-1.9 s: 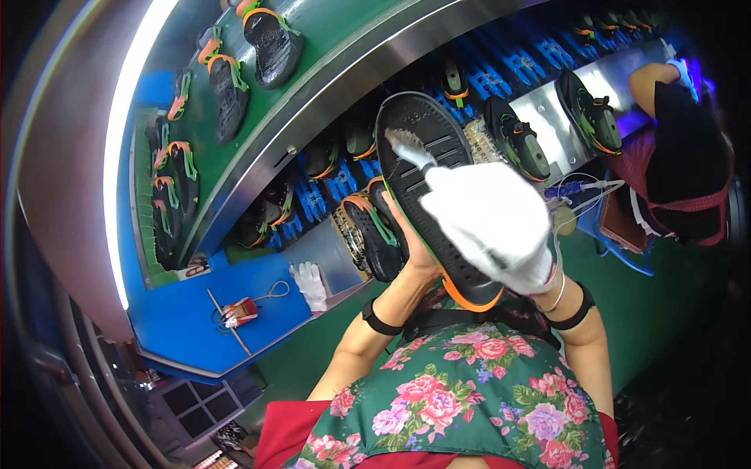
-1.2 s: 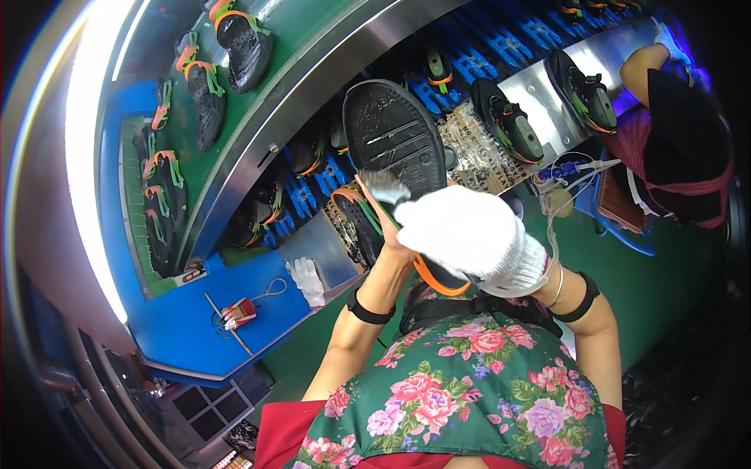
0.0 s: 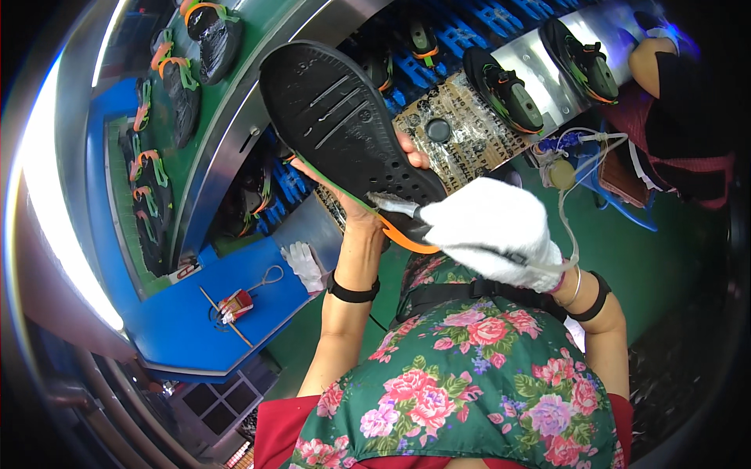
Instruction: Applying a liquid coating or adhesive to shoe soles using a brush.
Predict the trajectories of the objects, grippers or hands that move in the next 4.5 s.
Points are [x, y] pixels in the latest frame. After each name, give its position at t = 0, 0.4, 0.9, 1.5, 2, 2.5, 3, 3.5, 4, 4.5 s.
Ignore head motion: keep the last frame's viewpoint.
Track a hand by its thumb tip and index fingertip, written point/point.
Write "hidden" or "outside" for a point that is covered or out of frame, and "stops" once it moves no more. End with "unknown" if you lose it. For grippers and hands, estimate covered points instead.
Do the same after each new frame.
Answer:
glue brush with feed tube: [408, 209] [417, 216] [422, 211] [424, 220] [434, 220] [433, 251] [440, 228] [452, 153] [465, 118] [444, 123]
black sole with orange and green trim: [350, 143] [338, 138] [328, 130] [345, 121] [366, 123] [435, 136] [439, 137] [427, 163] [447, 137] [461, 139]
left hand: [283, 174]/[379, 117] [307, 149]/[380, 131] [317, 140]/[380, 124] [288, 149]/[391, 112] [283, 153]/[400, 101] [336, 120]/[451, 107] [364, 98]/[450, 107] [426, 168]/[446, 163] [387, 164]/[452, 136] [419, 158]/[479, 145]
right hand: [443, 249]/[429, 232] [451, 251]/[438, 240] [460, 244]/[449, 229] [459, 256]/[449, 239] [468, 247]/[461, 232] [477, 271]/[461, 261] [470, 235]/[463, 225] [481, 179]/[471, 164] [493, 162]/[493, 148] [489, 171]/[474, 146]

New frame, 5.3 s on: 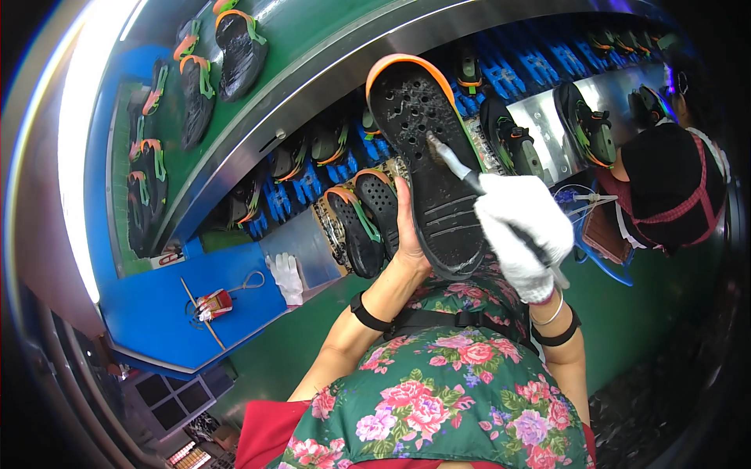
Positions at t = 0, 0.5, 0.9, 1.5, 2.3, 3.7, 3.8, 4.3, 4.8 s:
glue brush with feed tube: [460, 170] [424, 225] [443, 218] [453, 194] [470, 231] [451, 284] [463, 243] [447, 264] [517, 124]
black sole with orange and green trim: [429, 166] [421, 151] [413, 149] [443, 142] [441, 141] [482, 165] [496, 165] [467, 149] [480, 186]
left hand: [387, 175]/[458, 157] [379, 156]/[464, 133] [374, 156]/[442, 125] [395, 159]/[472, 133] [393, 154]/[475, 126] [413, 157]/[476, 156] [408, 154]/[474, 154] [403, 142]/[480, 141] [437, 177]/[495, 184]
right hand: [482, 217]/[485, 207] [457, 261]/[447, 255] [470, 252]/[470, 248] [483, 235]/[486, 220] [495, 256]/[500, 240] [484, 311]/[475, 301] [487, 281]/[478, 265] [474, 277]/[472, 263] [535, 155]/[531, 141]

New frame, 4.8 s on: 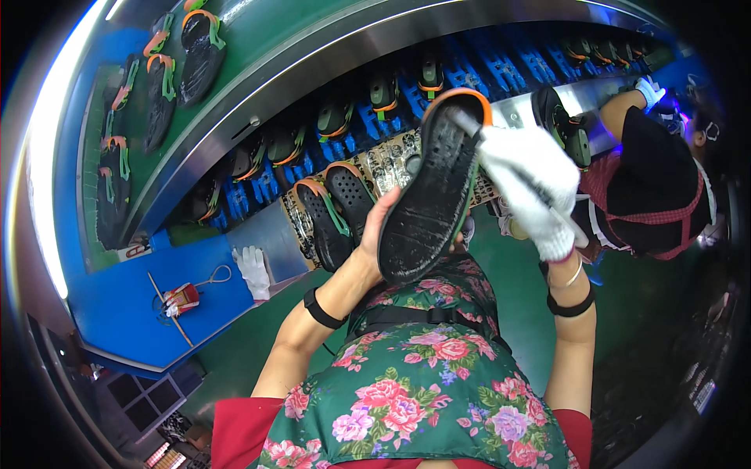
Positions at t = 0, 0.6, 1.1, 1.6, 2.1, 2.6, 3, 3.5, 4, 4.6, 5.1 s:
glue brush with feed tube: [474, 129] [432, 263] [472, 212] [463, 212] [448, 207] [469, 203] [486, 203] [490, 198] [470, 198] [464, 205] [489, 203]
black sole with orange and green trim: [434, 190] [401, 141] [250, 12] [225, 19] stops
black sole with orange and green trim: [325, 224] [325, 224] [325, 224] [325, 224] [315, 213] [320, 27] outside outside outside stops
black sole with orange and green trim: hidden hidden hidden hidden hidden [319, 218] [319, 218] [319, 218] [310, 212] [290, 175] outside
left hand: [391, 178]/[451, 187] [348, 142]/[420, 130] [197, 48]/outside [265, 82]/[311, 57] [333, 206]/[284, 195] [345, 57]/[227, 16] outside outside [323, 203]/[282, 189] [311, 183]/[265, 163] outside
right hand: [492, 162]/[488, 147] [465, 266]/[465, 251] [498, 222]/[493, 205] [487, 219]/[483, 203] [472, 209]/[467, 192] [493, 210]/[489, 195] [506, 212]/[501, 196] [512, 204]/[507, 187] [493, 195]/[484, 180] [488, 209]/[483, 192] [512, 211]/[509, 196]

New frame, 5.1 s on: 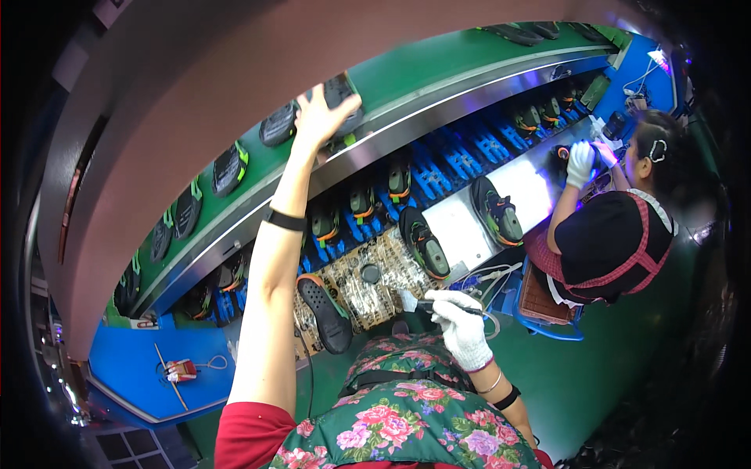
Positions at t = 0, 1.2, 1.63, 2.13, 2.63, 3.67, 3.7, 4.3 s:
glue brush with feed tube: [419, 305] [421, 281] [427, 292] [404, 307] [396, 305] [324, 321] [323, 322] [317, 290]
black sole with orange and green trim: [512, 33] [512, 33] [525, 34] [519, 67] [284, 215] [328, 323] [325, 324] [348, 322]
left hand: [362, 100]/[319, 70] [527, 74]/[531, 56] [519, 69]/[527, 53] [488, 71]/[484, 66] [202, 197]/[191, 176] [290, 312]/[339, 308] [288, 311]/[334, 303] [305, 318]/[361, 303]
right hand: [440, 307]/[435, 296] [431, 286]/[430, 279] [445, 295]/[436, 291] [418, 310]/[415, 302] [412, 308]/[406, 298] [341, 334]/[339, 315] [341, 334]/[338, 316] [330, 336]/[317, 322]

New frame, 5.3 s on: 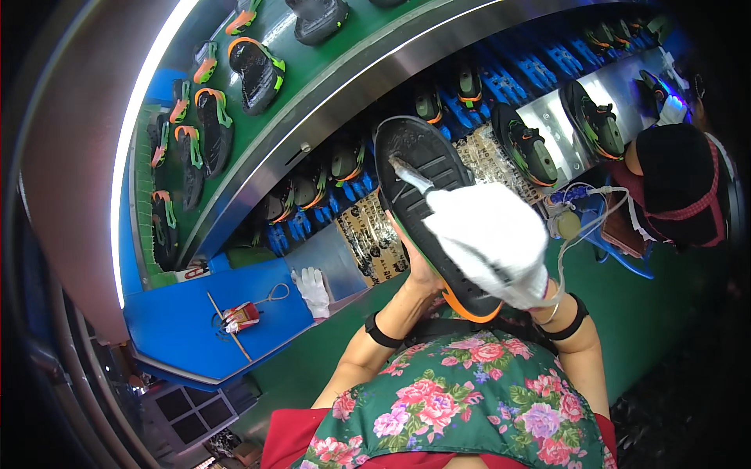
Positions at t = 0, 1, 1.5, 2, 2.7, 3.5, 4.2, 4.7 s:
glue brush with feed tube: [425, 188] [420, 216] [409, 248] [423, 241] [437, 245] [441, 250] [456, 240] [449, 278]
black sole with orange and green trim: [432, 213] [406, 200] [385, 184] [377, 178] [379, 170] [394, 158] [409, 157] [453, 175]
left hand: [381, 224]/[445, 200] [350, 206]/[425, 185] [334, 195]/[419, 176] [321, 193]/[409, 168] [342, 184]/[417, 178] [325, 175]/[426, 152] [335, 165]/[435, 146] [372, 147]/[471, 156]
right hand: [454, 255]/[437, 225] [441, 261]/[424, 245] [438, 277]/[426, 262] [445, 273]/[436, 262] [461, 270]/[458, 260] [463, 283]/[451, 274] [478, 267]/[475, 257] [483, 296]/[472, 290]

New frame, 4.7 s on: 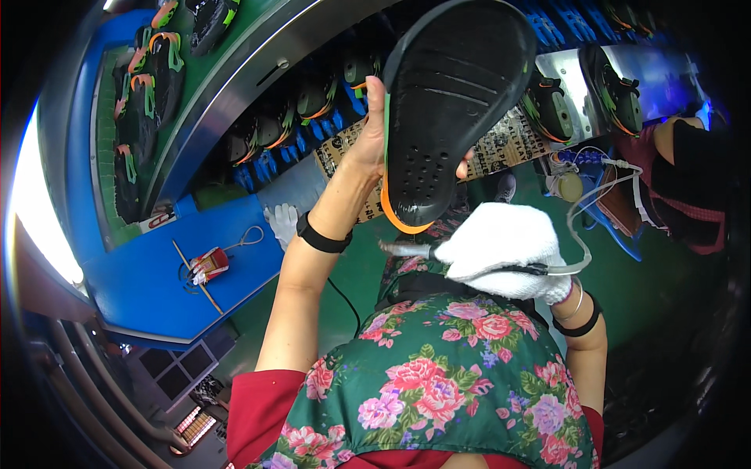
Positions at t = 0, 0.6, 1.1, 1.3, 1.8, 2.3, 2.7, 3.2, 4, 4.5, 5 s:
glue brush with feed tube: [425, 251] [450, 215] [493, 163] [496, 168] [512, 123] [481, 120] [477, 120] [446, 156] [477, 158] [453, 213] [468, 196]
black sole with orange and green trim: [444, 117] [433, 129] [452, 149] [445, 146] [470, 141] [469, 153] [453, 137] [448, 107] [429, 85] [431, 85] [474, 93]
left hand: [341, 75]/[470, 98] [379, 81]/[460, 105] [445, 159]/[462, 155] [380, 128]/[438, 130] [414, 136]/[488, 135] [422, 153]/[494, 149] [395, 143]/[475, 138] [378, 111]/[493, 94] [377, 79]/[484, 63] [367, 84]/[473, 69] [393, 78]/[500, 93]
right hand: [465, 277]/[452, 272] [477, 224]/[471, 211] [508, 205]/[507, 184] [507, 210]/[510, 189] [526, 185]/[531, 167] [505, 203]/[496, 170] [497, 190]/[492, 170] [474, 208]/[468, 186] [487, 214]/[486, 201] [477, 245]/[474, 232] [490, 244]/[488, 225]

